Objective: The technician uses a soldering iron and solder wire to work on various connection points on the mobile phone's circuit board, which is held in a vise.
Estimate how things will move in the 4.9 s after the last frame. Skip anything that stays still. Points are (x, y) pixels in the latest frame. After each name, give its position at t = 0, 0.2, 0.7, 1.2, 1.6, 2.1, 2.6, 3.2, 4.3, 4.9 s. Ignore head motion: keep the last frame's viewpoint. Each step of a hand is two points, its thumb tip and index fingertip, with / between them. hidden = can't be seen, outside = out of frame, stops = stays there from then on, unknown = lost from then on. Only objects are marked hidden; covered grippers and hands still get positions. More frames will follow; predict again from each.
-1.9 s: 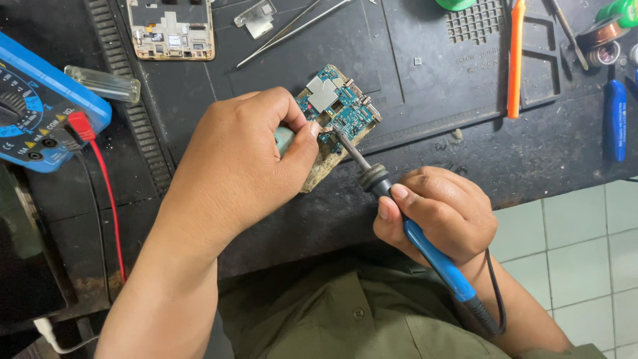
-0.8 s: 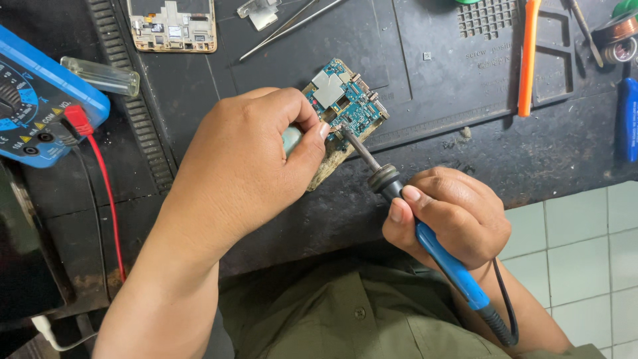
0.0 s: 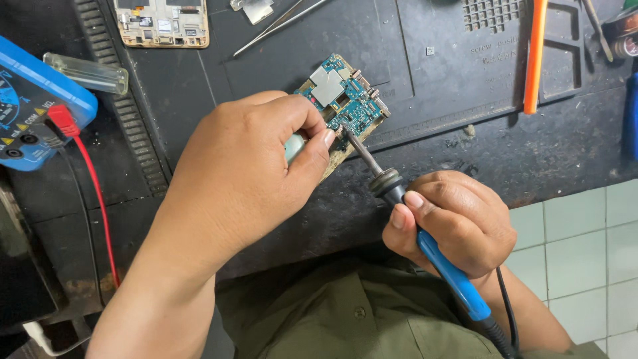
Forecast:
blue-handled soldering iron: (418, 229) (422, 231) (436, 231) (423, 227) (418, 227) (413, 226) (416, 229) (432, 232) (415, 229) (424, 234)
pale green spool of copper solder wick: (293, 147) (296, 144) (285, 132) (287, 137) (287, 142) (289, 135) (282, 137) (281, 137) (291, 138) (294, 139)
left hand: (320, 139)/(313, 153) (325, 138)/(320, 150) (316, 121)/(309, 136) (316, 127)/(310, 141) (314, 134)/(303, 145) (319, 125)/(300, 139) (312, 124)/(295, 138) (313, 122)/(291, 139) (314, 123)/(295, 139) (318, 125)/(297, 142)
right hand: (399, 207)/(413, 207) (403, 207)/(417, 206) (420, 210)/(434, 206) (405, 205)/(417, 199) (400, 205)/(412, 201) (394, 206)/(409, 202) (399, 207)/(414, 203) (417, 213)/(433, 205) (398, 208)/(411, 206) (407, 216)/(422, 211)

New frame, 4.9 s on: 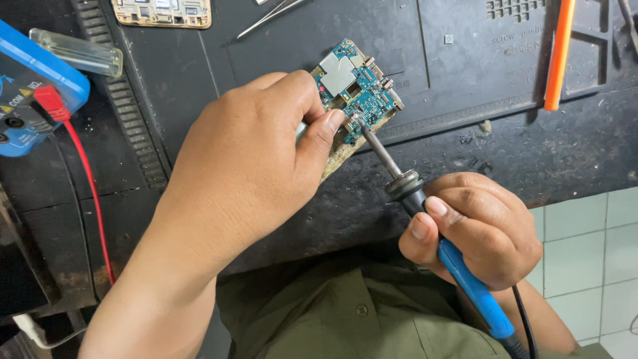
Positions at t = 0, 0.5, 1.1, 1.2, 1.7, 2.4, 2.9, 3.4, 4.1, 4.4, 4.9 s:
blue-handled soldering iron: (437, 235) (428, 226) (429, 226) (428, 226) (430, 229) (436, 221) (464, 207) (469, 208) (468, 228) (443, 228) (441, 221)
pale green spool of copper solder wick: (300, 130) (301, 125) (217, 78) (217, 78) (226, 79) (239, 87) (238, 89) (267, 105) (290, 119) (296, 124) (299, 124)
left hand: (327, 114)/(303, 132) (329, 106)/(304, 123) (254, 18)/(235, 65) (254, 25)/(234, 71) (268, 29)/(246, 73) (280, 33)/(254, 79) (275, 35)/(252, 81) (301, 72)/(265, 105) (305, 107)/(287, 117) (312, 111)/(293, 125) (315, 115)/(298, 122)
right hand: (420, 216)/(435, 211) (413, 203)/(426, 198) (411, 205)/(427, 200) (411, 206)/(426, 199) (411, 208)/(431, 203) (420, 197)/(437, 192) (447, 169)/(427, 205) (454, 179)/(460, 188) (453, 203)/(464, 198) (426, 206)/(445, 199) (422, 196)/(438, 196)

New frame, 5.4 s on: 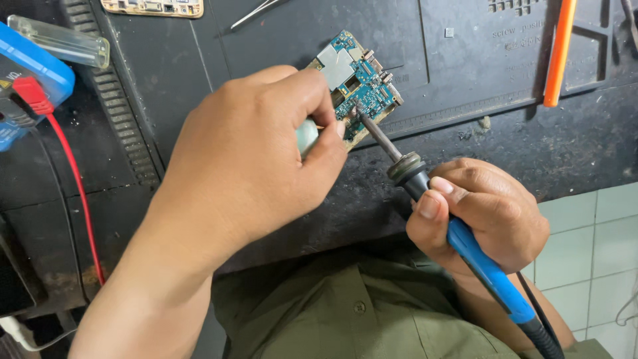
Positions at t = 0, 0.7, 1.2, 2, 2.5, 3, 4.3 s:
blue-handled soldering iron: (449, 219) (469, 225) (457, 221) (456, 226) (531, 257) (486, 245) (585, 208)
pale green spool of copper solder wick: (305, 136) (282, 114) (212, 74) (232, 86) (244, 83) (225, 60) (292, 126)
left hand: (322, 126)/(308, 134) (311, 100)/(293, 112) (283, 69)/(270, 85) (254, 72)/(241, 90) (273, 48)/(256, 66) (265, 6)/(226, 55) (324, 105)/(303, 119)
right hand: (433, 191)/(447, 192) (454, 200)/(464, 194) (441, 191)/(453, 188) (444, 209)/(452, 200) (513, 254)/(543, 241) (477, 253)/(498, 243) (618, 205)/(574, 186)

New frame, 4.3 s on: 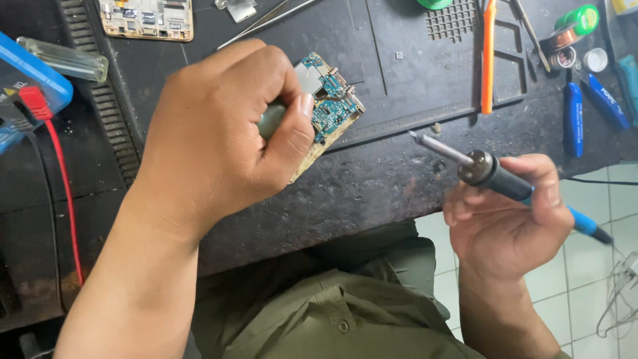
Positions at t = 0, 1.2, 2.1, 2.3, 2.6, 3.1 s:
blue-handled soldering iron: (518, 189) (474, 198) (431, 205) (429, 203) (426, 202) (458, 188)
pale green spool of copper solder wick: (271, 121) (271, 143) (260, 134) (260, 134) (263, 135) (265, 133)
left hand: (298, 103)/(280, 115) (285, 112)/(266, 119) (267, 106)/(244, 117) (269, 108)/(245, 118) (270, 108)/(244, 118) (274, 106)/(250, 119)
right hand: (542, 184)/(508, 172) (432, 185)/(489, 176) (404, 195)/(419, 176) (403, 192)/(419, 173) (400, 191)/(415, 172) (441, 169)/(457, 167)

